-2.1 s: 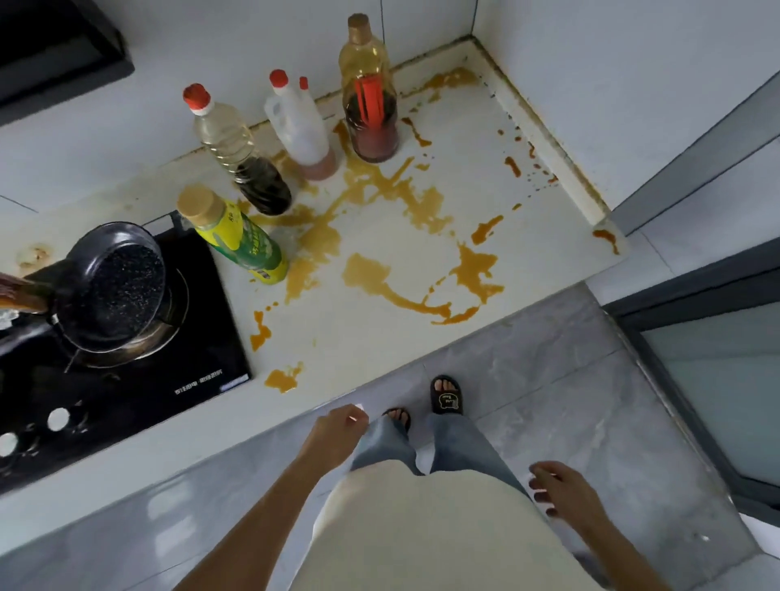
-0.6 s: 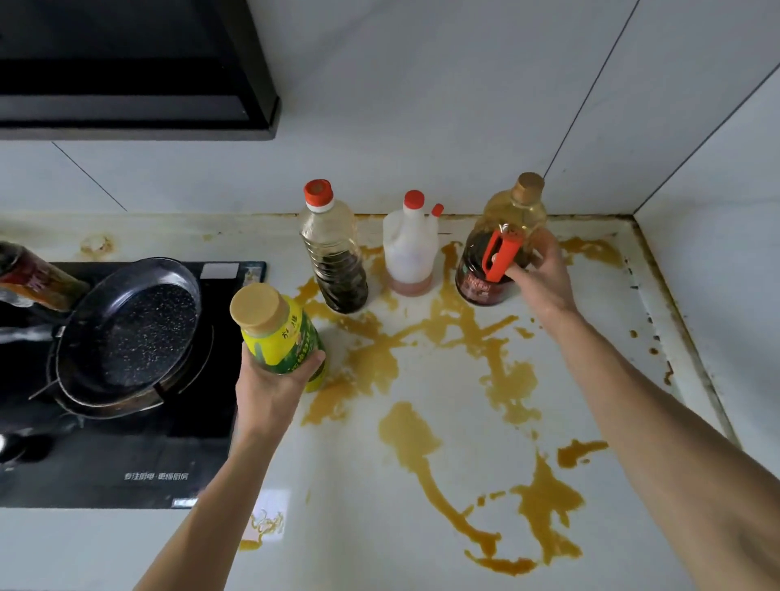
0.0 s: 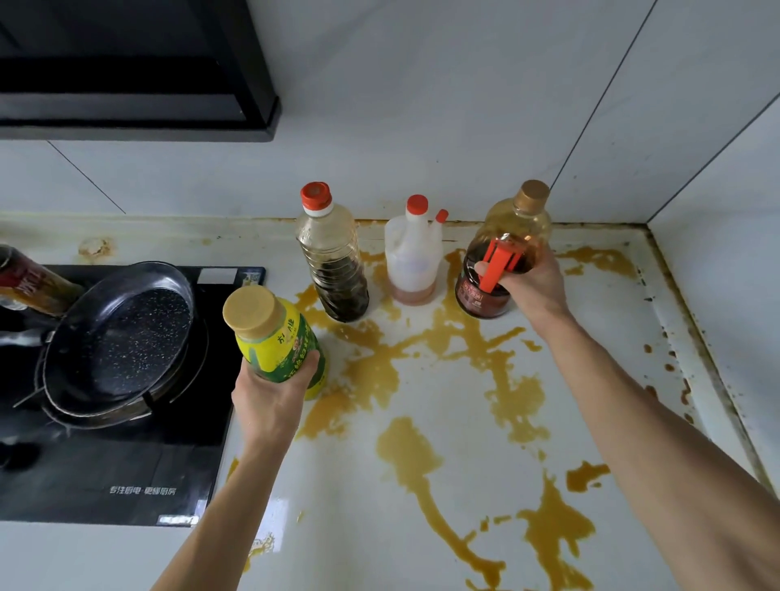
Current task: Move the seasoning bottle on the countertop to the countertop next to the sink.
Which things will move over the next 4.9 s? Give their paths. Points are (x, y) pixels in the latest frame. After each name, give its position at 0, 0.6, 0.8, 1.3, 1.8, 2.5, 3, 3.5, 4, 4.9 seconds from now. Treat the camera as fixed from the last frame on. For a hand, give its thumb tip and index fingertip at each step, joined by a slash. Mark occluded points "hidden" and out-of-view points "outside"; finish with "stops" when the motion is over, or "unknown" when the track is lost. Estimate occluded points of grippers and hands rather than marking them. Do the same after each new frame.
yellow-green bottle with tan cap: (277, 344) (245, 386) (219, 459) outside outside outside outside outside outside outside
large dark sauce bottle with red handle: (502, 256) (505, 320) (493, 406) (468, 569) outside outside outside outside outside outside
left hand: (316, 355)/(281, 343) (290, 408)/(255, 390) (270, 483)/(231, 451) outside outside outside outside outside outside outside
right hand: (476, 267)/(506, 239) (468, 337)/(507, 283) (452, 430)/(495, 355) outside/(462, 509) outside outside outside outside outside outside

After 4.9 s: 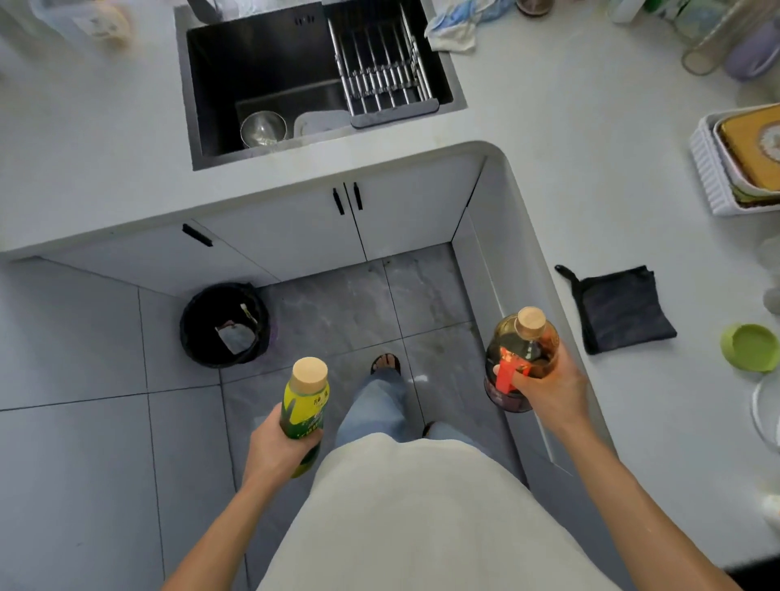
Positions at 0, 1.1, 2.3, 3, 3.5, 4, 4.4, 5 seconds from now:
yellow-green bottle with tan cap: (305, 408) (430, 149) (595, 30) (587, 30) (587, 30) (587, 30) (587, 30) hidden
large dark sauce bottle with red handle: (519, 359) (573, 186) (656, 52) (648, 46) (648, 46) (648, 46) (648, 46) hidden
left hand: (322, 435)/(306, 416) (462, 127)/(455, 102) outside (556, 53)/(559, 40) (473, 151)/(474, 153) (464, 196)/(464, 204) (502, 305)/(508, 315) (505, 373)/(502, 375)
right hand: (502, 371)/(526, 339) (561, 159)/(599, 138) (648, 10)/outside (631, 83)/(644, 69) (551, 232)/(546, 230) (476, 313)/(475, 311) (371, 392)/(369, 390) (405, 582)/(413, 579)

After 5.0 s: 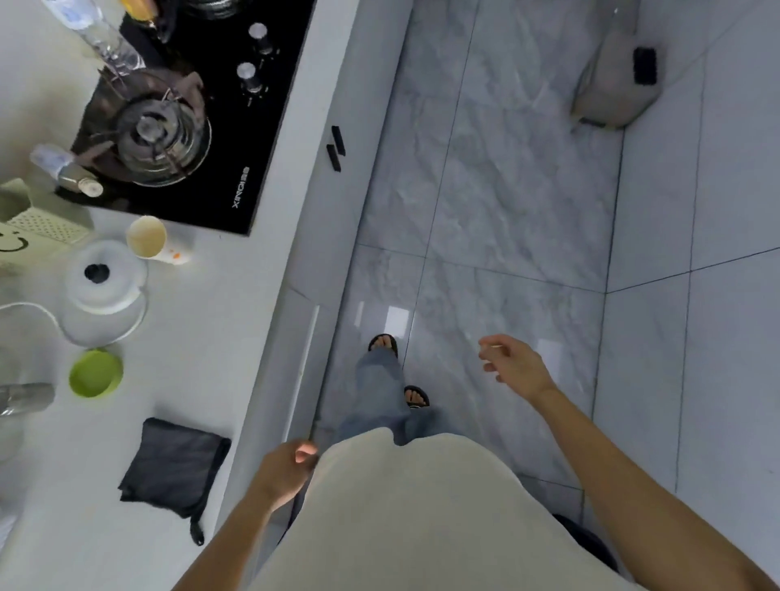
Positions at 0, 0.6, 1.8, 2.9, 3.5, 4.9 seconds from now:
left hand: (314, 461)/(318, 459) (378, 231)/(380, 240) (418, 55)/(417, 66) outside/(424, 2) outside outside
right hand: (487, 350)/(479, 348) (527, 329)/(515, 330) (576, 54)/(567, 55) outside outside outside

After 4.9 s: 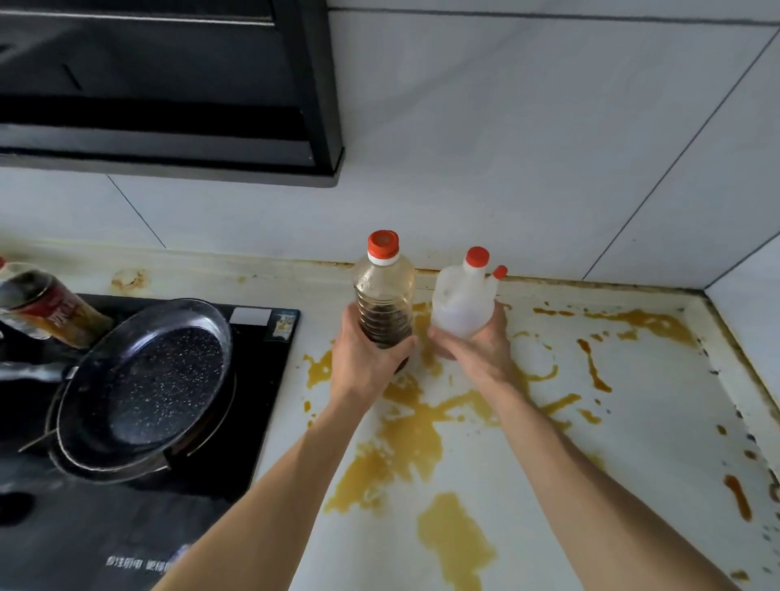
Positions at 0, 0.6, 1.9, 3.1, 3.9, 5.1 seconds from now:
clear ribbed bottle of dark liquid with red cap: (384, 299) (359, 358) outside hidden hidden outside
white plastic jug with red cap: (464, 299) (494, 371) outside outside outside outside
left hand: (418, 341)/(372, 306) (402, 419)/(343, 361) outside unknown
right hand: (428, 333)/(478, 292) (452, 421)/(503, 364) outside outside outside outside

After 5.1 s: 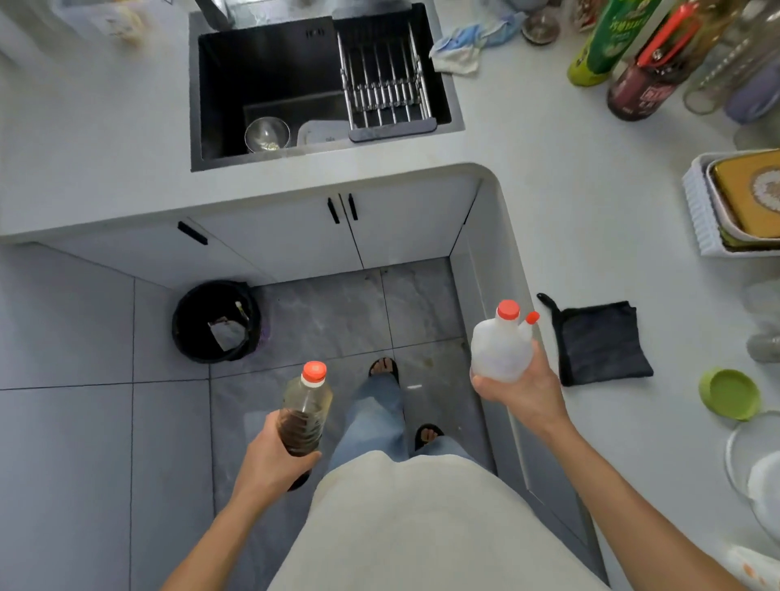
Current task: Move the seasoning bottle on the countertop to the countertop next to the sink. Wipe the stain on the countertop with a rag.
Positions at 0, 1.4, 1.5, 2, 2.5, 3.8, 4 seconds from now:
clear ribbed bottle of dark liquid with red cap: (303, 418) (475, 81) (507, 58) (587, 19) (576, 30) (575, 49) (575, 49)
white plastic jug with red cap: (502, 346) (585, 131) (600, 116) (632, 75) (620, 98) stops
dark gray rag: (601, 344) (601, 344) (601, 344) (601, 344) (601, 344) (606, 350) (620, 339)
left hand: (320, 458)/(294, 421) (465, 138)/(462, 104) (491, 117)/(488, 84) (568, 75)/(571, 39) (559, 85)/(556, 43) (551, 285)/(588, 283) (559, 278)/(584, 282)
right hand: (476, 382)/(503, 345) (543, 148)/(586, 149) (556, 130)/(599, 137) (586, 82)/(633, 91) (577, 117)/(628, 117) (589, 338)/(611, 342) (609, 345)/(613, 344)

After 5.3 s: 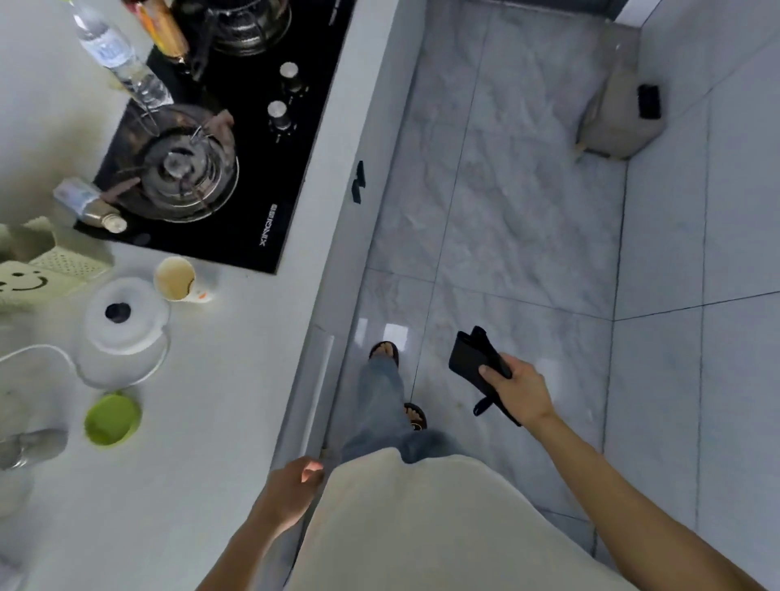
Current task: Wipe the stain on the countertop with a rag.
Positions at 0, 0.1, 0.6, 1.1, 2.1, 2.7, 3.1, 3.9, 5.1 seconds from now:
dark gray rag: (480, 363) (484, 345) (540, 343) (576, 186) (586, 31) outside outside outside outside
left hand: (316, 475)/(326, 474) (316, 443)/(326, 448) (398, 245)/(404, 249) (410, 200)/(412, 210) (442, 23)/(444, 29) outside outside (402, 9)/outside outside/(373, 3)
right hand: (484, 369)/(484, 373) (488, 353)/(486, 356) (542, 360)/(539, 362) (576, 200)/(574, 204) (588, 50)/(587, 51) outside outside outside outside

